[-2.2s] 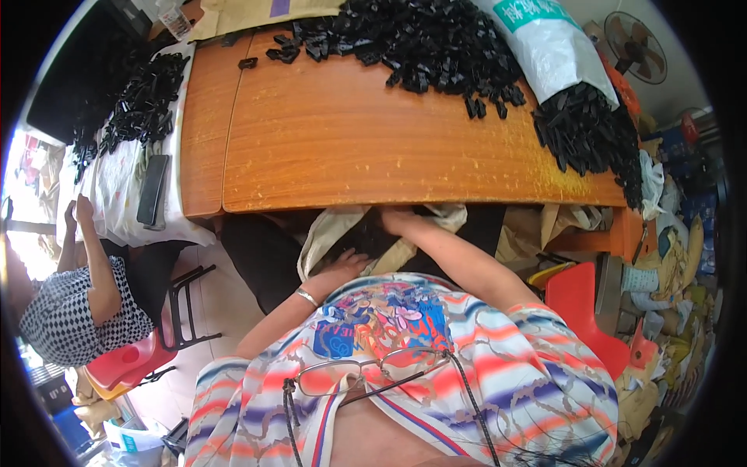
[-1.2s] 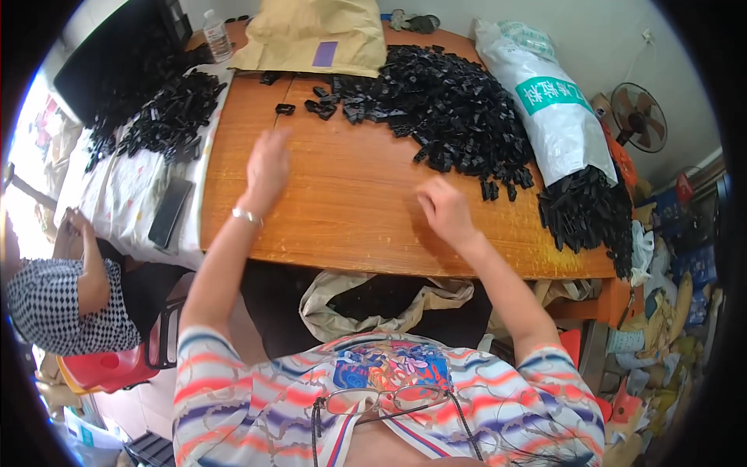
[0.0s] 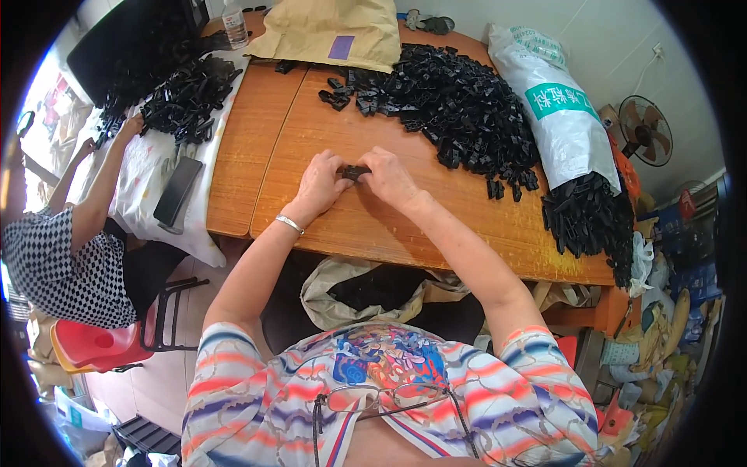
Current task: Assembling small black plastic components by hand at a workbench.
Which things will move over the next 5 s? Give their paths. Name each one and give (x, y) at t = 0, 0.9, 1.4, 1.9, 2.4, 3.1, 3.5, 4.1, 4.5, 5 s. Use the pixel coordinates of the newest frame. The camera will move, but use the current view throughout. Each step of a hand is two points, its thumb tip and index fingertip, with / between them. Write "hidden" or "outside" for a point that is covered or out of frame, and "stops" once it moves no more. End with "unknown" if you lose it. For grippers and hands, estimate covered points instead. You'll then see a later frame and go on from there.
black plastic clip: (351, 172) (370, 188) (368, 202) stops
black plastic housing: hidden hidden hidden (343, 98) (369, 136) (379, 177) (360, 168) (367, 181) stops
black plastic insert: hidden hidden (444, 157) (417, 170) (392, 151) (386, 183) hidden hidden hidden hidden
black plastic housing: hidden hidden hidden hidden hidden hidden (331, 94) (327, 95) (336, 114) (391, 151)
black plastic insert: hidden hidden hidden hidden hidden hidden (438, 153) (412, 163) (402, 158) (400, 142)
left hand: (347, 182)/(345, 167) (363, 183)/(362, 178) (360, 164)/(359, 155) (343, 109)/(336, 101) (361, 146)/(359, 129) (388, 178)/(388, 165) (366, 172)/(360, 163) (326, 100)/(325, 89) (339, 121)/(332, 110) (386, 146)/(389, 143)
right hand: (363, 175)/(362, 166) (364, 191)/(368, 184) (444, 164)/(448, 159) (413, 176)/(424, 167) (390, 163)/(395, 156) (372, 188)/(389, 179) (428, 159)/(435, 150) (424, 155)/(418, 147) (403, 166)/(404, 157) (397, 150)/(402, 140)

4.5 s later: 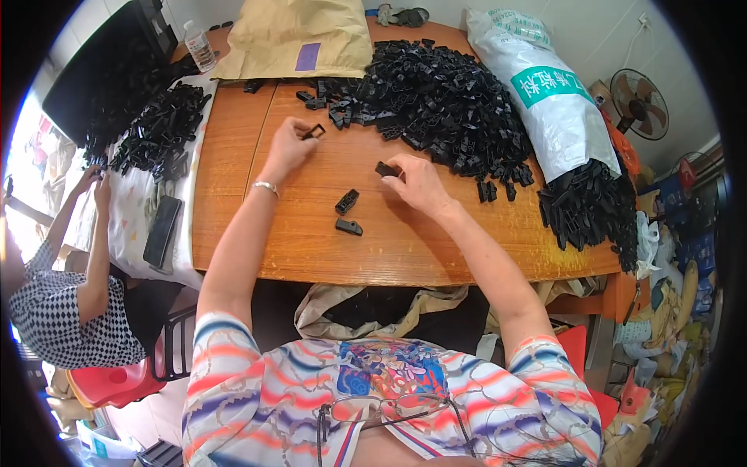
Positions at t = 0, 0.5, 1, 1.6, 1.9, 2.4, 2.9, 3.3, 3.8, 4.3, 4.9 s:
black plastic housing: (313, 132) (370, 170) (371, 167) (349, 179) (332, 191) stops
black plastic insert: (386, 170) (381, 156) (380, 162) hidden hidden hidden hidden hidden hidden hidden hidden
black plastic housing: hidden hidden hidden hidden hidden (338, 132) (346, 143) (350, 156) (365, 167) (359, 181) (369, 178)
black plastic insert: hidden hidden hidden hidden (396, 136) (391, 157) (371, 154) (360, 156) (370, 165) hidden hidden
left hand: (318, 138)/(310, 126) (366, 163)/(369, 158) (364, 167)/(366, 151) (354, 169)/(355, 164) (336, 153)/(336, 150) (335, 131)/(333, 121) (338, 135)/(343, 144) (348, 134)/(355, 146) (361, 157)/(367, 167) (360, 185)/(362, 182) (355, 118)/(342, 118)
right hand: (389, 179)/(389, 169) (378, 165)/(383, 153) (381, 174)/(382, 158) (372, 184)/(381, 174) (398, 142)/(395, 132) (390, 162)/(396, 148) (375, 163)/(377, 149) (367, 155)/(363, 147) (371, 170)/(369, 159) (371, 189)/(376, 172) (396, 139)/(394, 137)

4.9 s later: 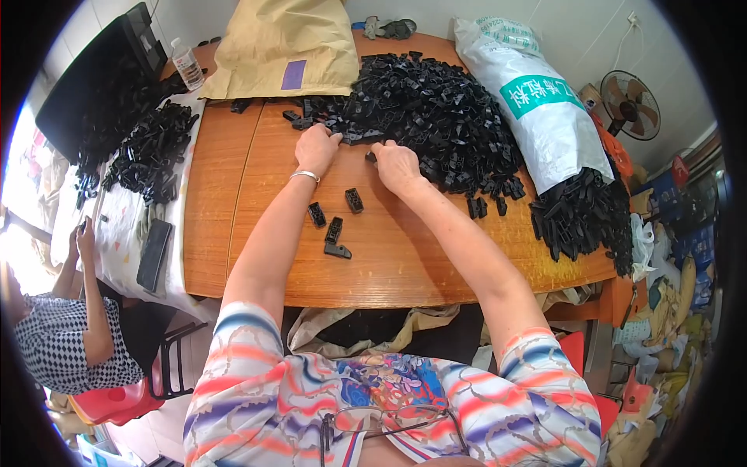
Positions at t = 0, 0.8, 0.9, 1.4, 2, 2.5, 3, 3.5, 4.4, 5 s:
black plastic housing: (337, 137) (317, 164) (325, 170) (331, 184) (329, 205) (316, 235) stops
black plastic insert: (371, 156) (345, 163) (339, 163) (351, 181) hidden hidden hidden hidden hidden hidden
black plastic housing: hidden hidden hidden hidden hidden hidden (349, 134) (342, 154) (359, 176) (346, 202)
black plastic insert: hidden hidden hidden hidden (399, 166) (389, 173) (390, 200) (391, 202) (370, 172) (357, 204)
left hand: (340, 136)/(328, 136) (316, 163)/(318, 152) (323, 168)/(327, 152) (344, 181)/(344, 162) (347, 199)/(343, 190) (352, 139)/(347, 134) (349, 139)/(346, 130) (344, 150)/(333, 145) (364, 184)/(362, 156) (352, 201)/(354, 194)
right hand: (382, 156)/(380, 154) (348, 175)/(354, 163) (338, 175)/(346, 162) (346, 187)/(348, 176) (399, 171)/(399, 161) (387, 175)/(393, 170) (397, 192)/(397, 185) (394, 206)/(398, 197) (372, 182)/(376, 169) (354, 222)/(364, 206)

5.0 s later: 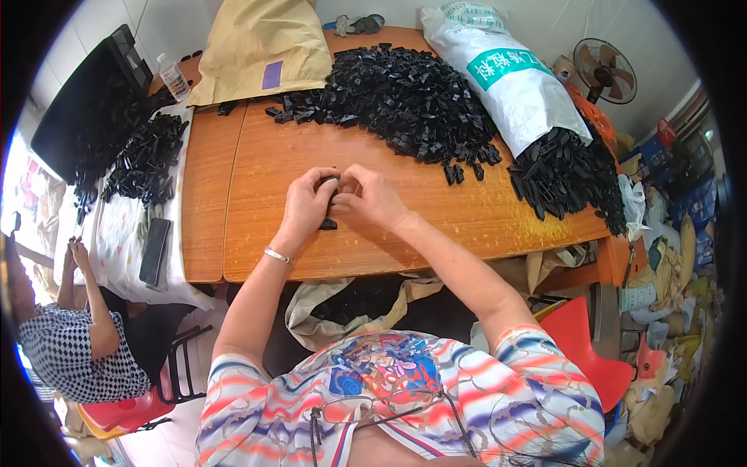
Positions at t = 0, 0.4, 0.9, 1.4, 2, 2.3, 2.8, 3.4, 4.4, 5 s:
black plastic housing: (328, 181) (311, 218) stops
black plastic housing: hidden hidden (320, 109) (308, 135) (331, 152) (332, 152) (330, 165) (323, 181) stops
black plastic insert: hidden (400, 147) (386, 161) (372, 181) (341, 149) (341, 150) (339, 175) hidden hidden hidden
black plastic housing: hidden hidden hidden hidden hidden hidden hidden (309, 120) (319, 139) (318, 148)
black plastic insert: hidden hidden hidden hidden hidden hidden hidden (344, 122) (335, 139) (331, 138)
left hand: (334, 181)/(335, 175) (326, 160)/(325, 159) (322, 123)/(327, 109) (306, 131)/(305, 131) (325, 156)/(333, 143) (329, 156)/(334, 143) (334, 164)/(334, 165) (312, 143)/(307, 142) (319, 137)/(313, 134) (314, 147)/(311, 134)
right hand: (338, 201)/(345, 185) (399, 155)/(402, 140) (387, 165)/(387, 153) (378, 182)/(379, 175) (340, 159)/(343, 150) (341, 162)/(344, 151) (335, 184)/(342, 171) (354, 127)/(346, 120) (330, 143)/(339, 137) (335, 148)/(341, 138)

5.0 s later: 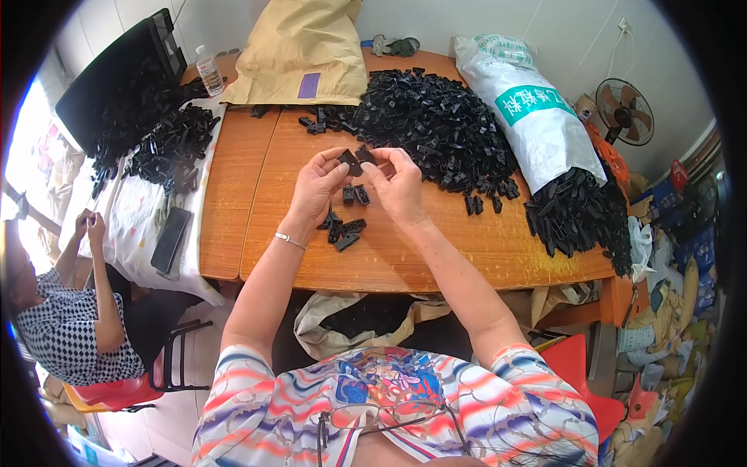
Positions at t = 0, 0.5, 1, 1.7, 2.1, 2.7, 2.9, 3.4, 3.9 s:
black plastic housing: (349, 162) (351, 167) (331, 200) stops
black plastic insert: (364, 155) (362, 177) hidden hidden hidden hidden hidden hidden hidden
black plastic housing: hidden hidden (320, 128) (322, 142) (333, 161) (343, 180) (352, 187) (350, 197) (334, 236)
black plastic insert: hidden hidden (401, 166) (395, 193) (362, 165) (356, 180) (360, 188) (354, 198) hidden
left hand: (346, 162)/(344, 148) (358, 170)/(357, 159) (337, 179)/(330, 181) (321, 148)/(316, 141) (334, 165)/(334, 153) (351, 190)/(354, 176) (352, 193)/(354, 185) (343, 202)/(343, 197) (308, 133)/(309, 117)
right hand: (367, 165)/(373, 156) (357, 181)/(367, 173) (403, 171)/(405, 165) (395, 200)/(401, 187) (367, 172)/(371, 160) (357, 184)/(356, 171) (352, 196)/(358, 177) (345, 212)/(358, 199) (389, 163)/(394, 156)

